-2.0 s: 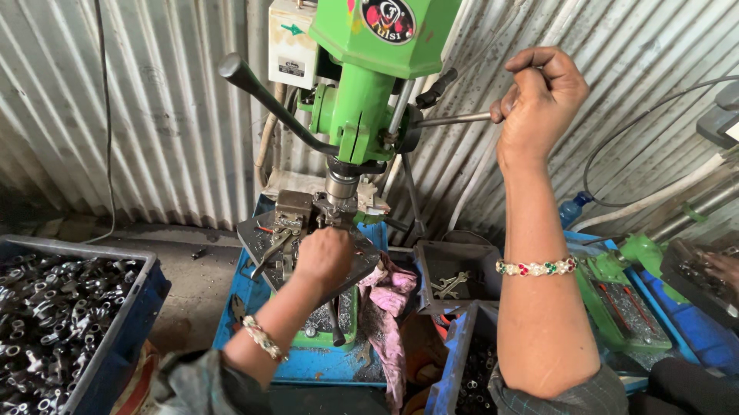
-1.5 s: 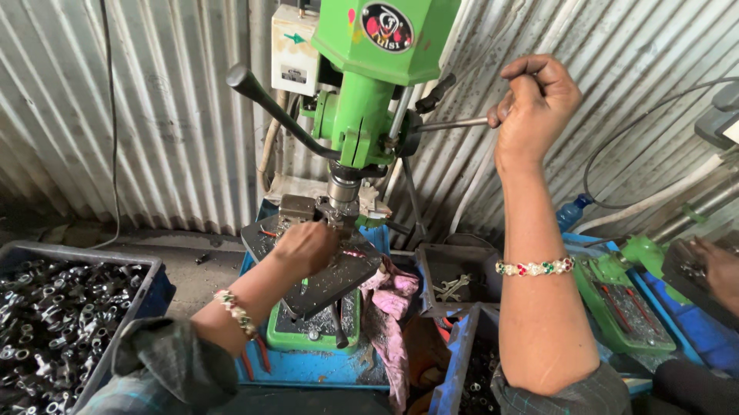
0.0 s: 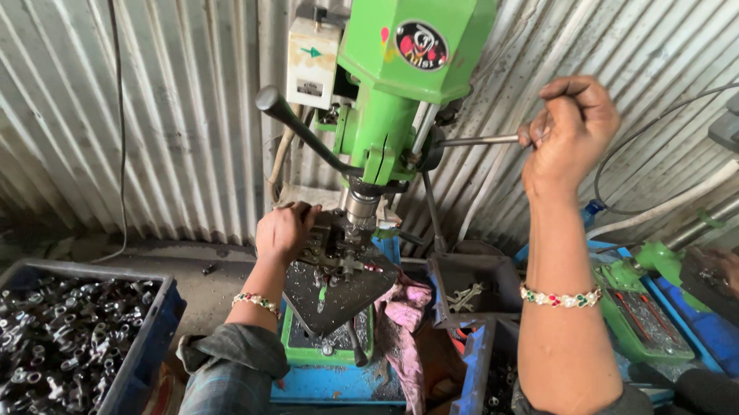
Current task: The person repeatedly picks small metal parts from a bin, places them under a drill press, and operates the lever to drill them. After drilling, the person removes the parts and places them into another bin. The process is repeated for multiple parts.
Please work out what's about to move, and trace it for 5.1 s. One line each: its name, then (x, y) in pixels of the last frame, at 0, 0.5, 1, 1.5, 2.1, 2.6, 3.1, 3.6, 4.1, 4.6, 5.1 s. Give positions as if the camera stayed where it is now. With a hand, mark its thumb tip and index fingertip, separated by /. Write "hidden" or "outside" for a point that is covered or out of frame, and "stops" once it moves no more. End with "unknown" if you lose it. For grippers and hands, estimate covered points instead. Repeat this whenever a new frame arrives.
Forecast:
drill press feed lever: (479, 141) (473, 165) (472, 171) (472, 174) (471, 174) (470, 177) (469, 176) (469, 178) stops
right hand: (555, 98)/(550, 98) (535, 158)/(530, 158) (527, 175)/(525, 175) (526, 179)/(523, 181) (526, 182)/(522, 186) (523, 185)/(522, 189) (523, 189)/(521, 193) (520, 191)/(517, 197) (519, 196)/(515, 200) (517, 198)/(515, 203) (517, 199)/(515, 207)

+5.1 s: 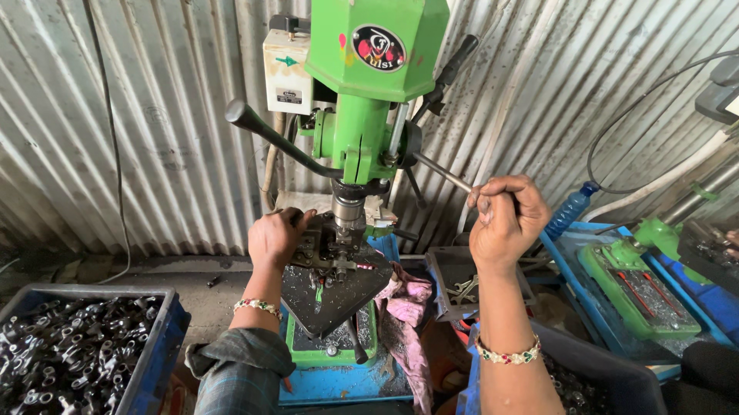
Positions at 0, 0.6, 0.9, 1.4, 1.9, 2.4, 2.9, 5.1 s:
drill press feed lever: (443, 173) (444, 176) (444, 175) (443, 177) (440, 182) (451, 134) (453, 131) hidden
metal toggle clamp handle: (291, 216) (291, 217) (291, 216) (291, 216) (292, 216) (276, 222) (287, 281) (287, 281)
small metal ring part: (333, 241) (333, 241) (333, 241) (333, 241) (333, 241) (333, 241) (361, 279) hidden
left hand: (312, 213)/(299, 217) (313, 214)/(298, 218) (313, 213)/(298, 217) (313, 212)/(297, 218) (313, 212)/(298, 218) (288, 214)/(286, 216) (330, 250)/(372, 261) outside
right hand: (494, 186)/(491, 194) (492, 192)/(490, 198) (492, 193)/(489, 199) (491, 194)/(488, 200) (483, 211)/(479, 214) (509, 94)/(501, 90) (510, 78)/(501, 75) unknown

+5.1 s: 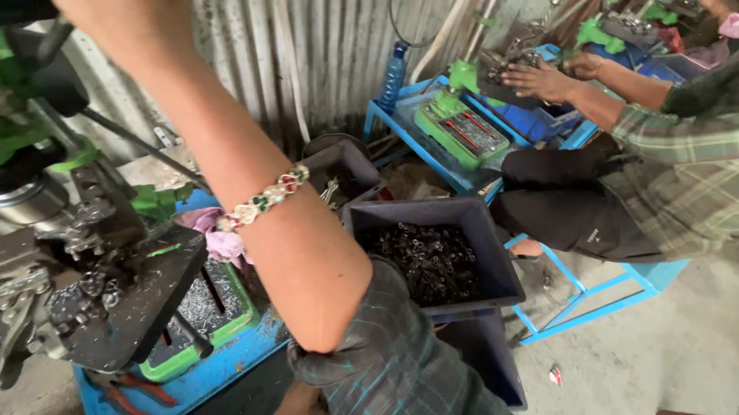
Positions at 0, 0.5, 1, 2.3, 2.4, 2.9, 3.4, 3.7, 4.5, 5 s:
drill press feed lever: hidden hidden (92, 22) (73, 24) (76, 22) (76, 22) (77, 24) (70, 25) (85, 71) (84, 76)
metal toggle clamp handle: (18, 329) (18, 329) (18, 329) (18, 329) (20, 320) (25, 281) outside outside stops
small metal ring part: hidden hidden hidden (75, 249) (67, 246) (75, 238) (60, 245) stops
left hand: (300, 350)/(303, 349) (307, 319)/(311, 318) (131, 271)/(133, 259) (103, 268)/(107, 267) (88, 263)/(87, 261) (87, 252)/(66, 243) (6, 257)/outside (35, 227)/(6, 220) (33, 231)/(12, 232) (35, 230)/(12, 230)

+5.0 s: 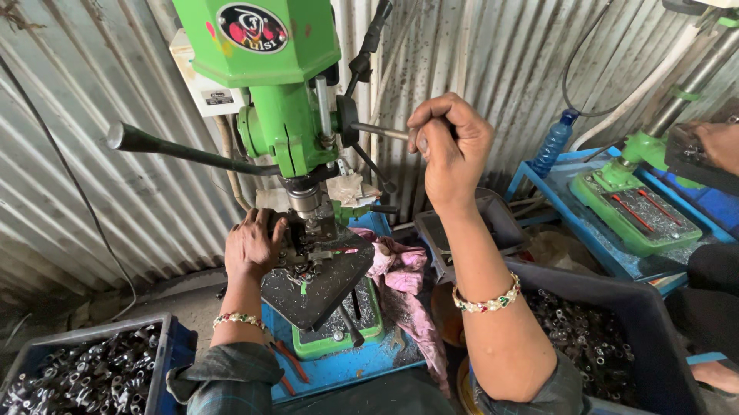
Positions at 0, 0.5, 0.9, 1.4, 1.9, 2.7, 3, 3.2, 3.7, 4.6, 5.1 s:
right hand: (431, 122)/(417, 124) (431, 121)/(420, 127) (433, 130)/(422, 136) (433, 134)/(422, 140) (433, 139)/(422, 145) (432, 146)/(421, 154) (432, 148)/(421, 156) (432, 150)/(423, 158) (430, 151)/(420, 160) (432, 154)/(421, 164) (435, 158)/(426, 168)

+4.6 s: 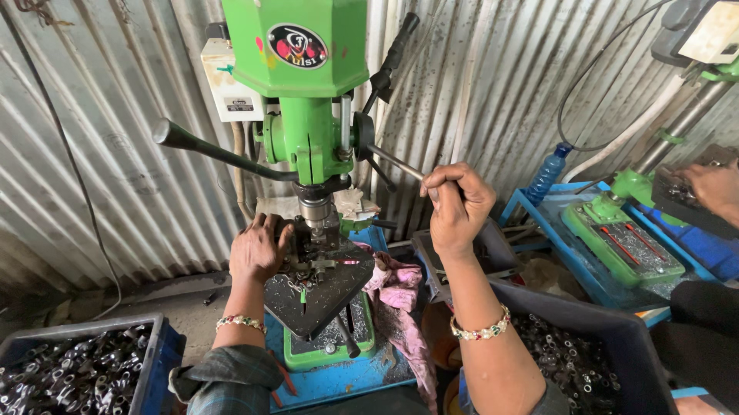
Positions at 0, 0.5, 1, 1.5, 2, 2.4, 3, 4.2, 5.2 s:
drill press feed lever: (397, 163) (399, 163) (403, 130) (405, 111) stops
metal toggle clamp handle: (273, 224) (273, 223) (253, 238) (270, 283) (270, 283) (270, 283) hidden hidden (269, 250)
small metal ring part: (307, 240) (307, 240) (307, 240) (347, 267) (344, 266) (393, 306) hidden hidden hidden
small metal ring part: hidden hidden hidden hidden hidden hidden (312, 263) (299, 262) (306, 238)
left hand: (290, 224)/(273, 222) (291, 223)/(275, 222) (273, 233)/(239, 226) (314, 245)/(351, 256) (311, 257)/(345, 260) (390, 298)/(395, 284) (301, 248)/(310, 251) (317, 268)/(312, 252) (297, 240)/(278, 246)
right hand: (441, 176)/(431, 184) (443, 179)/(435, 189) (454, 98)/(444, 95) (450, 55)/(440, 54) stops

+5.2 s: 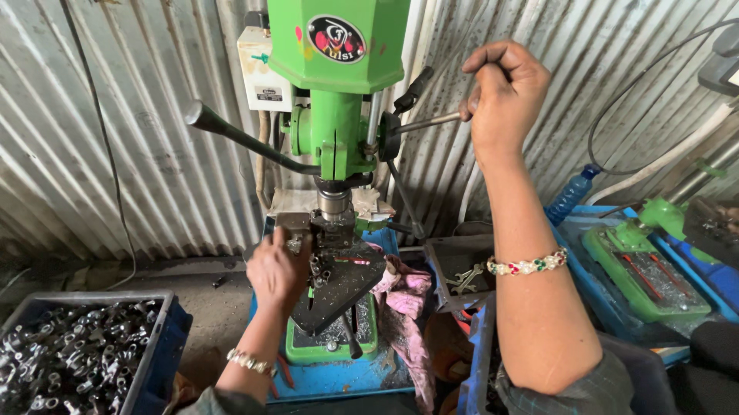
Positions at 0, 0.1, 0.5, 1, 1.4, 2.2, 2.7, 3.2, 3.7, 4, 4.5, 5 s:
drill press feed lever: (430, 122) (430, 122) (428, 122) (423, 148) (422, 152) (422, 155) (422, 157) (421, 158) (421, 160) stops
metal toggle clamp handle: (281, 242) (271, 229) (273, 219) (273, 214) stops
left hand: (309, 236)/(290, 239) (296, 232)/(278, 229) (299, 216)/(287, 212) (293, 209)/(282, 219) stops
right hand: (488, 68)/(472, 68) (486, 70)/(475, 68) (489, 68)/(478, 68) (477, 132)/(465, 132) (476, 144)/(462, 148) (472, 154)/(460, 157) (471, 161)/(460, 163) (471, 165)/(461, 169) (470, 167)/(462, 173) (469, 169)/(461, 173) (470, 174)/(459, 180) (468, 178)/(457, 184)

